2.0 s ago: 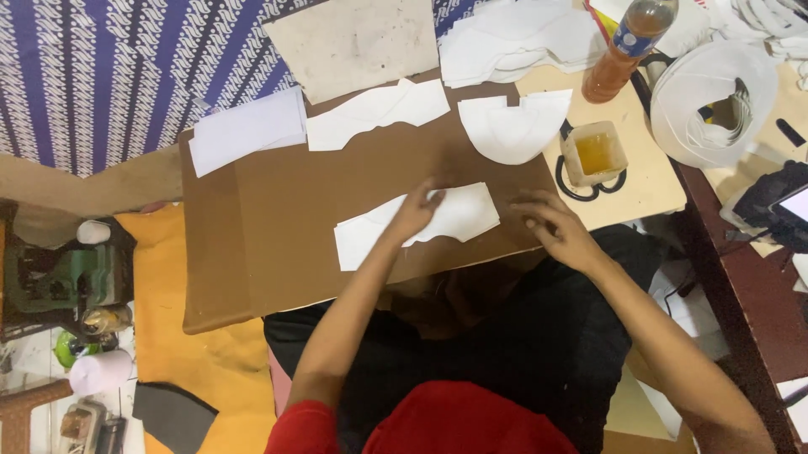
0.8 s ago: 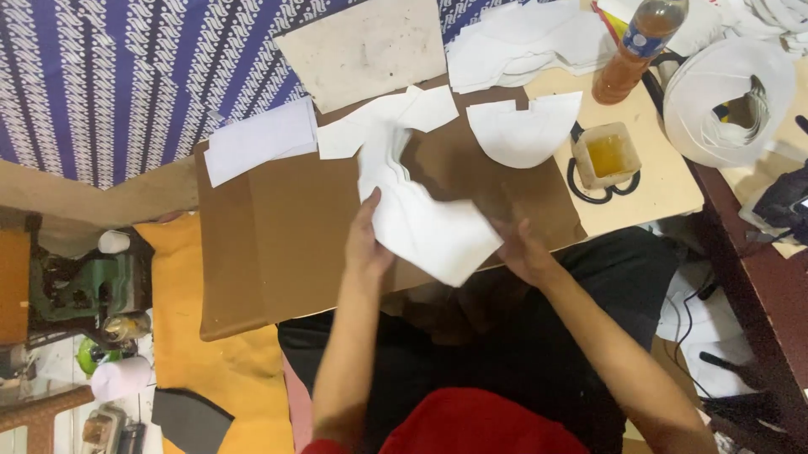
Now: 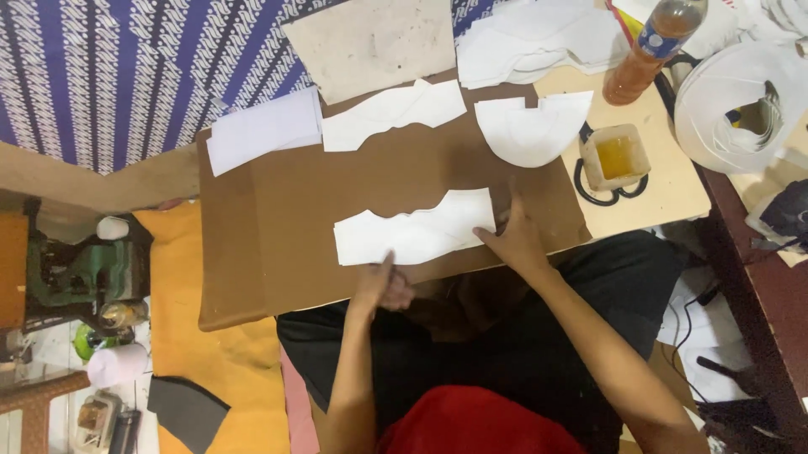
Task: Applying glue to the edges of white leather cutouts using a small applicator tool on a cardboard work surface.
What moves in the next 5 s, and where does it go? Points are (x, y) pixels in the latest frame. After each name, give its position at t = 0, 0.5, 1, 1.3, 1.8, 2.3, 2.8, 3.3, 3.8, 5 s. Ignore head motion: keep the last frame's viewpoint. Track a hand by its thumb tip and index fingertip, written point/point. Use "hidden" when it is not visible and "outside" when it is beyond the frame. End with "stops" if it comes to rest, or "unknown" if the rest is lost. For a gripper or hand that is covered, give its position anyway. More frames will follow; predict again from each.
left hand: (394, 250)/(401, 276) (470, 251)/(448, 196) (471, 248)/(454, 200) (491, 232)/(486, 210) (490, 233)/(485, 212) (490, 233)/(485, 212) (489, 233)/(485, 211) (488, 233)/(485, 211) (435, 239)/(428, 212) (407, 255)/(419, 251)
right hand: (474, 229)/(514, 181) (491, 238)/(517, 184) (494, 226)/(501, 188) (501, 209)/(488, 199) (501, 210)/(491, 201) (502, 210)/(494, 202) (513, 225)/(495, 217) (523, 246)/(501, 237) (549, 221)/(550, 208) (447, 209)/(501, 177)

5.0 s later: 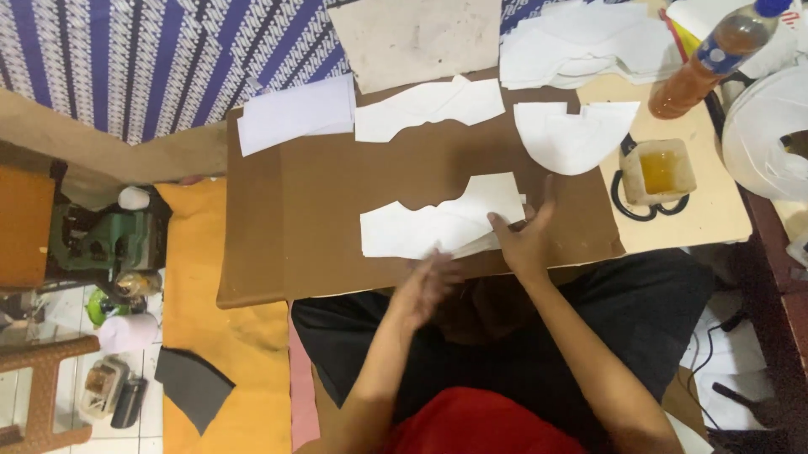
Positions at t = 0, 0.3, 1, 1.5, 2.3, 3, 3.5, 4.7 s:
white leather cutout: (442, 224) (440, 235) (453, 221) (430, 140) (427, 105) stops
left hand: (435, 253)/(446, 251) (417, 239)/(422, 231) (423, 222)/(436, 198) (376, 149)/(370, 143) (375, 114)/(360, 104) (487, 260)/(473, 191) (485, 256)/(476, 204) (491, 255)/(481, 217)
right hand: (485, 210)/(543, 183) (455, 264)/(526, 207) (511, 213)/(525, 158) (479, 129)/(509, 95) (479, 91)/(502, 58) (586, 174)/(605, 155) (632, 173)/(659, 160) (675, 207)/(701, 187)

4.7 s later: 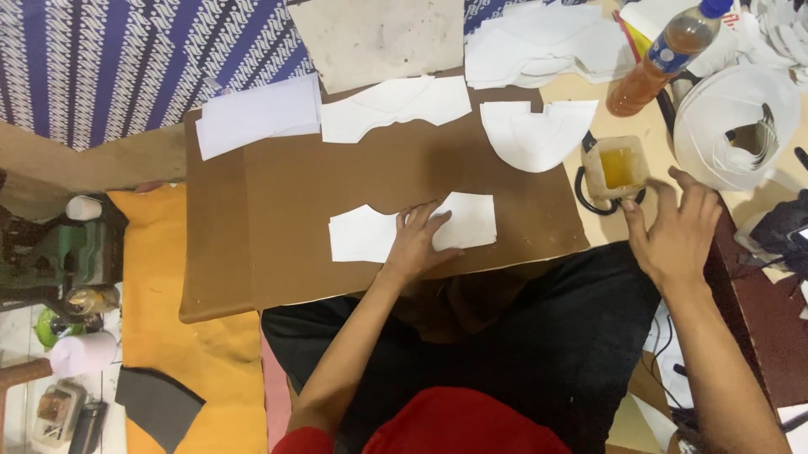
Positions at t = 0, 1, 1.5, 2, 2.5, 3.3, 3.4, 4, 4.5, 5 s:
stack of white leather cutouts: (410, 233) (410, 233) (410, 233) (410, 233) (410, 233) (410, 233) (410, 233) (408, 231) (404, 226) (394, 230)
left hand: (461, 252)/(450, 216) (478, 240)/(480, 221) (479, 240)/(480, 223) (477, 240)/(478, 223) (477, 240)/(478, 224) (470, 228)/(473, 221) (446, 217)/(455, 213) (373, 237)/(375, 248) (381, 210)/(365, 222) (398, 205)/(413, 172)
right hand: (630, 200)/(652, 180) (501, 220)/(492, 205) (496, 213)/(487, 199) (498, 222)/(488, 211) (500, 236)/(490, 225) (511, 231)/(506, 209) (503, 213)/(509, 184) (410, 222)/(399, 204) (406, 223)/(404, 196) (434, 192)/(453, 139)

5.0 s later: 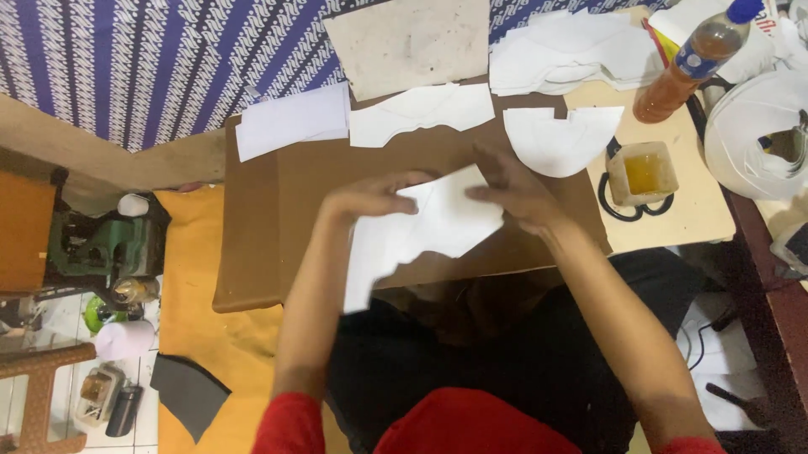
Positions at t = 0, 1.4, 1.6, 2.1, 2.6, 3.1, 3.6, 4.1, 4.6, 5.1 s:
white leather cutout: hidden hidden hidden hidden hidden hidden hidden (439, 217) (435, 171) (424, 108)
left hand: (422, 205)/(437, 175) (497, 259)/(499, 222) (498, 258)/(499, 223) (497, 257)/(498, 223) (498, 258)/(498, 224) (496, 256)/(497, 224) (433, 232)/(427, 206) (427, 232)/(420, 220) (374, 179)/(373, 172) (374, 114)/(370, 107)
right hand: (456, 194)/(477, 144) (520, 228)/(503, 215) (519, 228)/(507, 218) (521, 236)/(506, 225) (526, 254)/(516, 245) (528, 265)/(514, 253) (531, 225)/(531, 213) (464, 224)/(464, 200) (482, 157)/(496, 126) (471, 88)/(495, 58)

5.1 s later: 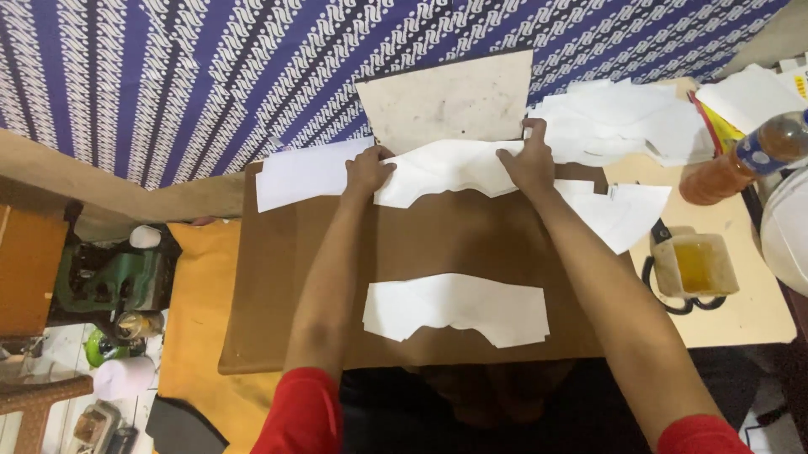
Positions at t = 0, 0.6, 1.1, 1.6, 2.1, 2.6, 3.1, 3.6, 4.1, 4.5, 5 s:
left hand: (394, 166)/(391, 157) (416, 217)/(415, 205) (492, 312)/(487, 277) (497, 317)/(491, 280) (512, 337)/(510, 287) (513, 339)/(508, 290) (514, 339)/(508, 293) (512, 327)/(516, 298) stops
right hand: (499, 153)/(526, 125) (517, 184)/(532, 158) (650, 272)/(682, 256) (660, 258)/(664, 267) (682, 292)/(695, 288) (681, 298)/(703, 290) (680, 300)/(714, 286) (555, 320)/(547, 300) (540, 297)/(529, 285) (537, 300)/(528, 289) (541, 314)/(529, 302)

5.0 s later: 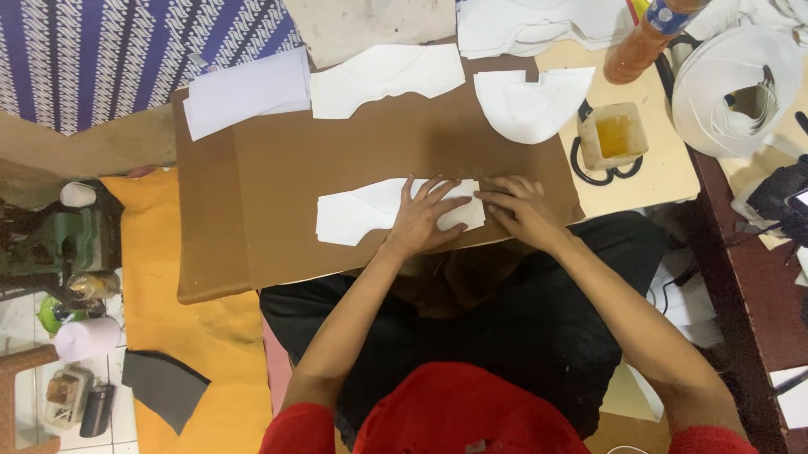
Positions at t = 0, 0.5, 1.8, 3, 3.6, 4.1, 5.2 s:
left hand: (464, 227)/(468, 201) (465, 227)/(469, 201) (432, 203)/(435, 178) (375, 219)/(368, 223) (479, 206)/(477, 188) stops
right hand: (489, 208)/(478, 199) (495, 228)/(479, 215) (520, 216)/(532, 181) (475, 193)/(507, 143) (495, 184)/(482, 172) (498, 188)/(489, 174) (503, 219)/(486, 196)

